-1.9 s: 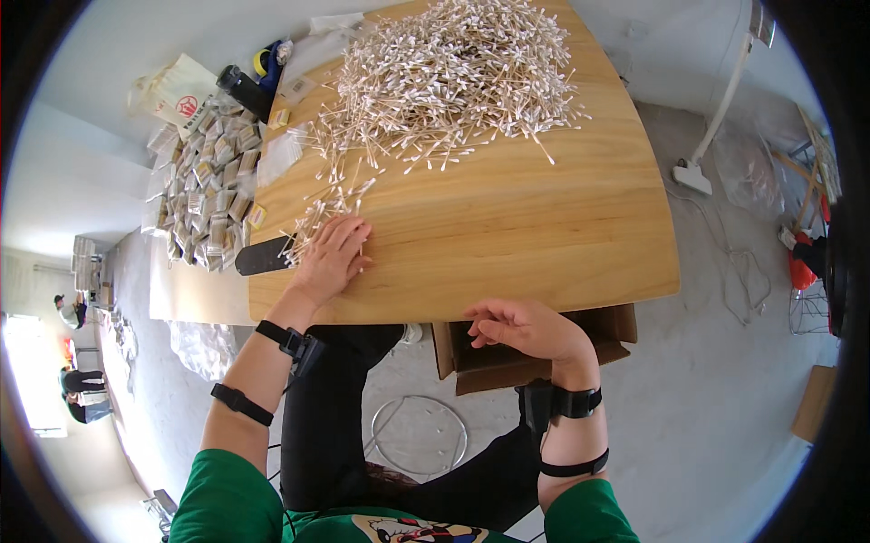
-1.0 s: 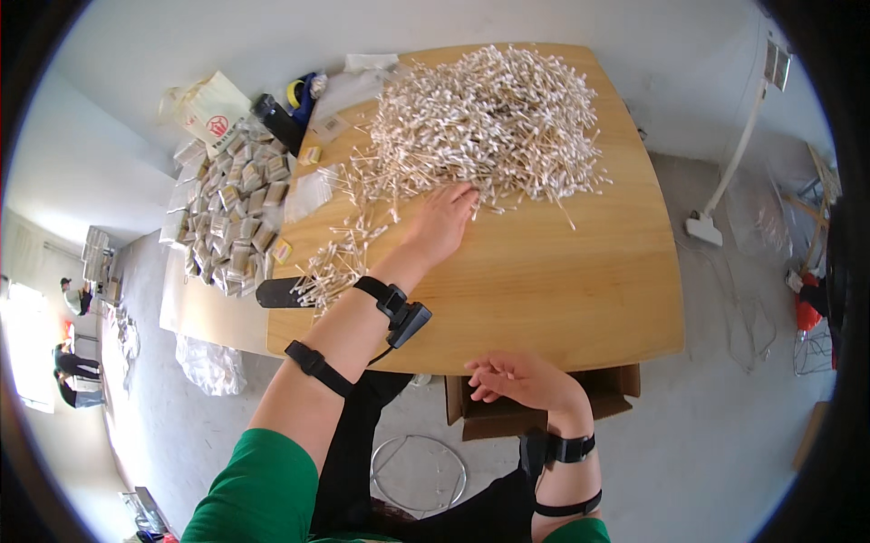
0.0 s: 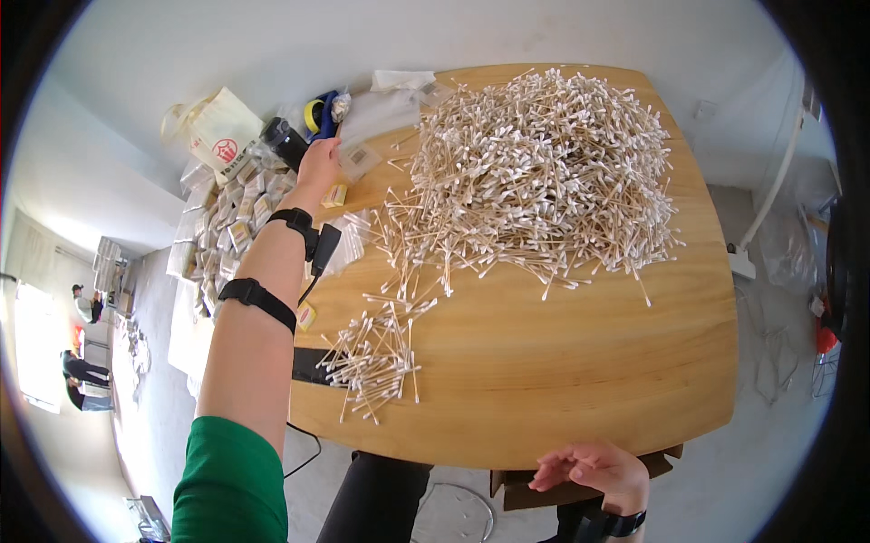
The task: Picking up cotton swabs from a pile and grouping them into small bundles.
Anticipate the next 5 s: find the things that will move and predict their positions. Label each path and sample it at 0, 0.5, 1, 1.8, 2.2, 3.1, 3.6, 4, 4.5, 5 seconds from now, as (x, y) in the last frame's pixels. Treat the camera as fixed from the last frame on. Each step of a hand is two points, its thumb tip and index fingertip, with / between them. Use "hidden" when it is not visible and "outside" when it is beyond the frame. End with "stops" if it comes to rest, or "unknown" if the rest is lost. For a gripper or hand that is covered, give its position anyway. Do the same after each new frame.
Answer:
white tissue: (402, 80) (402, 80) (405, 76) (354, 52) (418, 293) (500, 307) (528, 296) (571, 311) (593, 349) (601, 387)
wooden cotton swab: hidden hidden hidden hidden hidden hidden hidden (582, 294) (597, 322) (621, 324)
left hand: (330, 147)/(334, 139) (373, 113)/(379, 104) (382, 103)/(378, 102) (330, 88)/(317, 79) (371, 296)/(361, 271) (486, 314)/(484, 288) (507, 301)/(515, 271) (545, 319)/(564, 291) (559, 358)/(589, 339) (560, 399)/(597, 376)
right hand: (575, 467)/(549, 463) (597, 460)/(552, 464) (602, 467)/(563, 467) (601, 455)/(562, 450) (612, 431)/(583, 423) (604, 413)/(590, 411) (604, 409)/(594, 408) (607, 406)/(598, 405) (645, 393)/(637, 391) (625, 366)/(628, 344)

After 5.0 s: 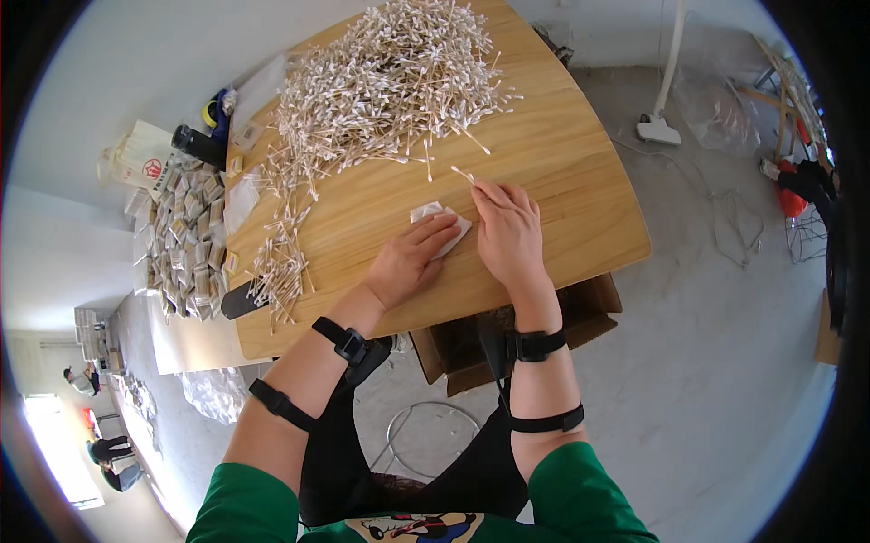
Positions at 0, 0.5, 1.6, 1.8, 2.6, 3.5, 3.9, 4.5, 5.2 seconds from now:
white tissue: (443, 227) (462, 252) (518, 265) (526, 303) (462, 342) (450, 331) (435, 342) (240, 197) (238, 222)
wooden cotton swab: (466, 178) (478, 194) hidden hidden hidden hidden hidden hidden hidden
left hand: (436, 260)/(459, 228) (453, 288)/(477, 257) (500, 295)/(525, 276) (504, 331)/(532, 317) (456, 317)/(469, 313) (445, 295)/(460, 296) (437, 343)/(434, 321) (233, 213)/(222, 194) (363, 216)/(366, 192)
right hand: (486, 214)/(479, 193) (522, 211)/(520, 198) (581, 207)/(573, 201) (586, 207)/(578, 201) (496, 315)/(484, 318) (470, 309)/(467, 286) (445, 351)/(440, 343) (451, 223)/(443, 204) (464, 210)/(456, 204)

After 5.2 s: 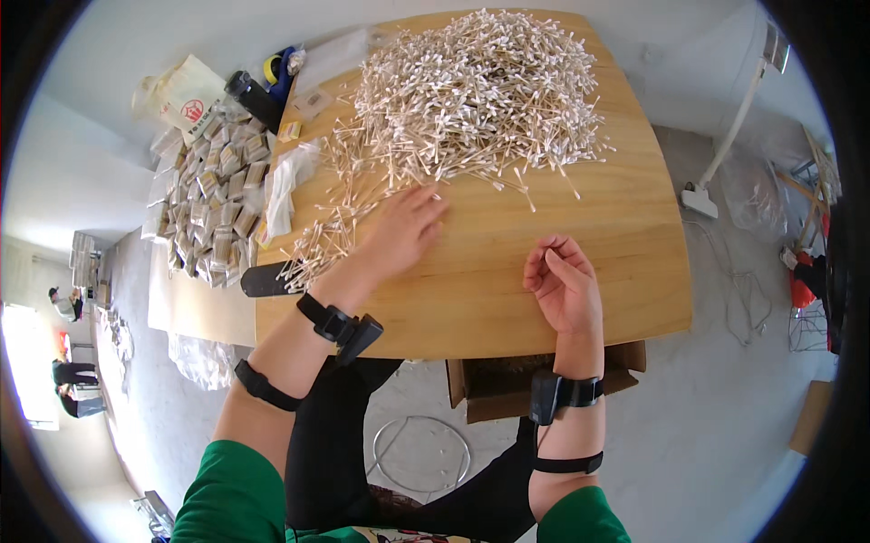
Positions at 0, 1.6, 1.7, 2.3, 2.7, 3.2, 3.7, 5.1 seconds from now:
small bunch of cotton swabs: hidden hidden hidden (537, 280) (576, 269) (579, 273) (588, 271) (590, 270)
left hand: (435, 224)/(444, 200) (484, 229)/(486, 224) (483, 223)/(484, 217) (518, 225)/(515, 222) (498, 201)/(492, 202) (491, 233)/(501, 220) (521, 256)/(535, 225) (558, 228)/(553, 221)
right hand: (553, 251)/(547, 243) (544, 259)/(546, 256) (546, 256)/(547, 254) (573, 248)/(541, 243) (611, 244)/(581, 237) (609, 248)/(584, 243) (620, 247)/(598, 243) (622, 245)/(598, 239)

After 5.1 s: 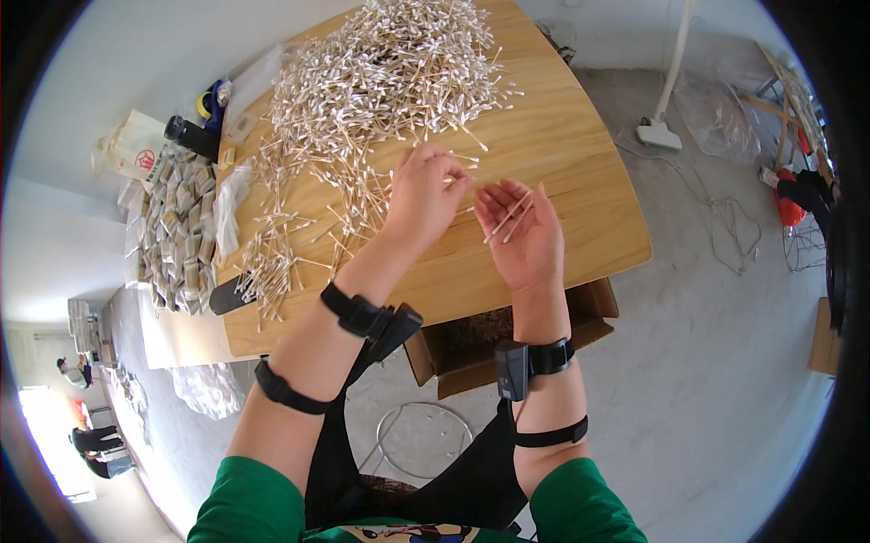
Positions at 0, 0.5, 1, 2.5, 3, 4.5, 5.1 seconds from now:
small bunch of cotton swabs: (510, 217) (511, 215) (515, 218) (504, 224) (492, 221) hidden hidden
left hand: (466, 184)/(459, 179) (448, 152)/(445, 147) (394, 192)/(391, 189) (428, 156)/(418, 146) (435, 160)/(426, 155) (415, 189)/(410, 185) (429, 211)/(425, 204)
right hand: (540, 184)/(509, 184) (544, 188)/(512, 190) (549, 188)/(519, 190) (523, 190)/(513, 197) (517, 188)/(491, 188) (476, 286)/(457, 297) (465, 214)/(455, 211)

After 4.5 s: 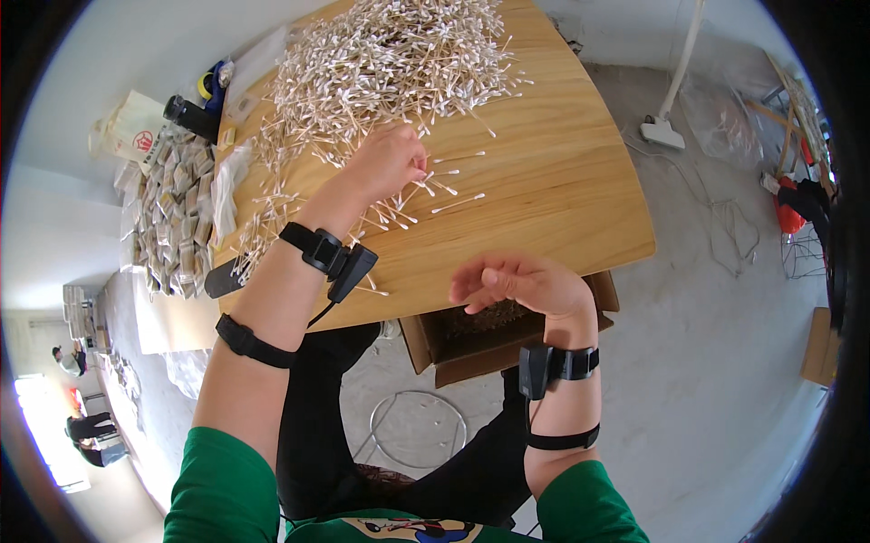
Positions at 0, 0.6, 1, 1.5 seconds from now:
small bunch of cotton swabs: hidden (456, 197) (519, 194) (513, 202)
left hand: (420, 173)/(415, 169) (435, 195)/(432, 187) (426, 178)/(420, 171) (418, 142)/(412, 142)
right hand: (483, 272)/(463, 283) (472, 200)/(462, 196) (526, 185)/(522, 186) (530, 181)/(514, 179)

